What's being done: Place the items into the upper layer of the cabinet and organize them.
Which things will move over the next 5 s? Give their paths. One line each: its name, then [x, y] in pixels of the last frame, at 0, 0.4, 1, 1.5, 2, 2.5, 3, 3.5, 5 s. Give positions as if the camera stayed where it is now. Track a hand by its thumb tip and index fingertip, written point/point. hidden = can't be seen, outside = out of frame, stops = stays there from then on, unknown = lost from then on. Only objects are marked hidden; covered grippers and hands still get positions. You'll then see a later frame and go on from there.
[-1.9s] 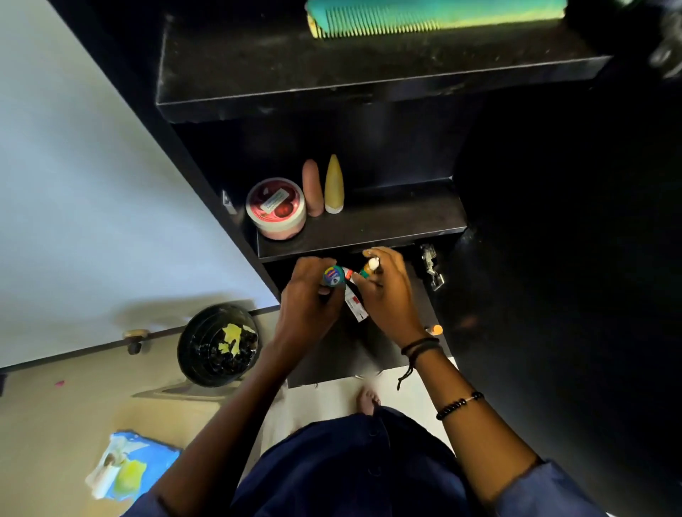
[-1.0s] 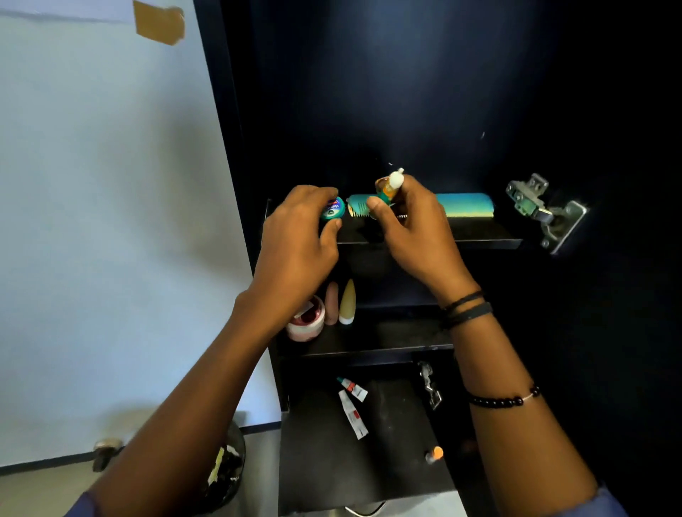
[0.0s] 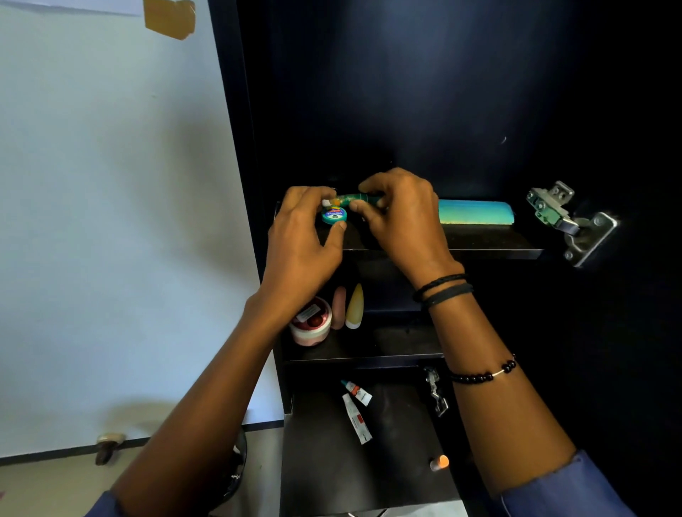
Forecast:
white tube with white cap: [356, 419] [356, 419] [356, 419] [356, 419] [356, 419] [352, 414] [341, 410] [338, 357] [391, 223]
white and orange tube with teal cap: [358, 392] [358, 392] [358, 392] [358, 392] [356, 386] [359, 409] [354, 408] [356, 359] [396, 232]
left hand: [342, 220]/[335, 191] [338, 248]/[342, 219] [354, 402]/[363, 378] [365, 434]/[349, 430] [359, 422]/[346, 422] [372, 431]/[369, 432] [347, 424]/[336, 414] [340, 364]/[336, 341] [380, 233]/[374, 217]
right hand: [354, 200]/[362, 187] [376, 235]/[381, 227] [391, 387]/[396, 376] [374, 417]/[374, 406] [364, 403]/[360, 402] [359, 424]/[357, 422] [354, 423]/[350, 408] [360, 365]/[351, 339] [423, 244]/[416, 225]

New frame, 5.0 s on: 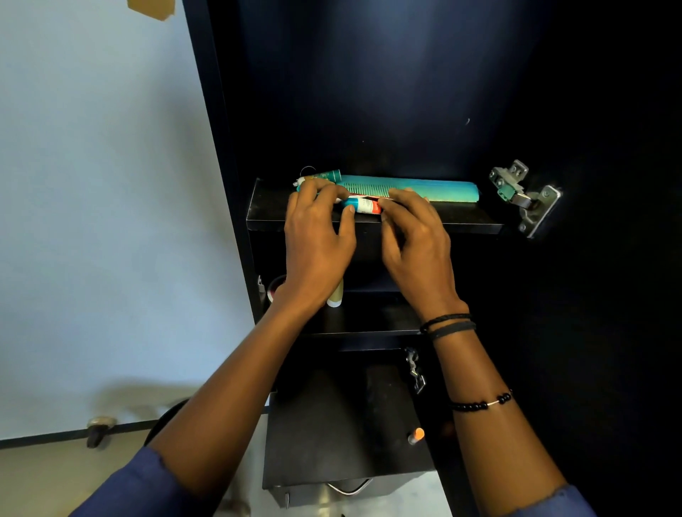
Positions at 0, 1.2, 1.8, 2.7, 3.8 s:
white tube with white cap: [360, 197] [340, 198] stops
small clear bottle with orange cap: [416, 436] [413, 436] [391, 406] [354, 24] outside
left hand: [350, 206]/[344, 191] [362, 415]/[367, 389] [354, 404]/[359, 374] [315, 85]/[302, 0] outside
right hand: [390, 217]/[384, 200] [416, 441]/[415, 418] [386, 404]/[386, 395] [340, 33]/outside outside

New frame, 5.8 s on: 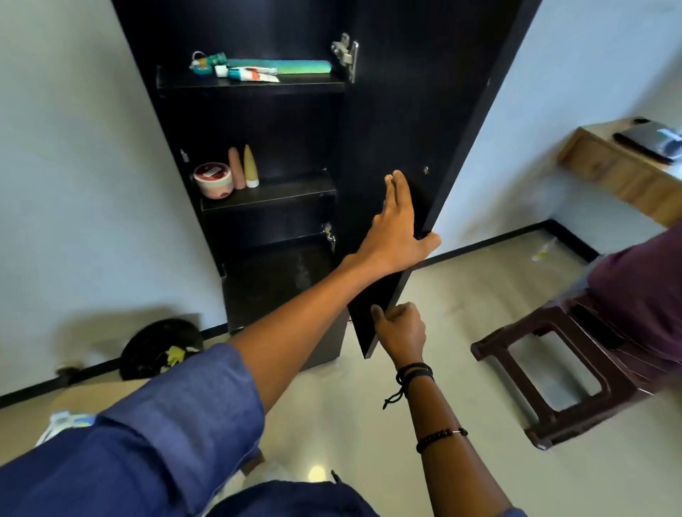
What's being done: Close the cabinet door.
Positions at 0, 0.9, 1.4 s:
black mirrored cabinet door: [426, 117] [311, 112] [310, 107]
left hand: [433, 238]/[396, 174] [196, 180]/[190, 178] [165, 151]/[153, 162]
right hand: [375, 304]/[388, 313] [210, 247]/[222, 257] [191, 219]/[199, 230]

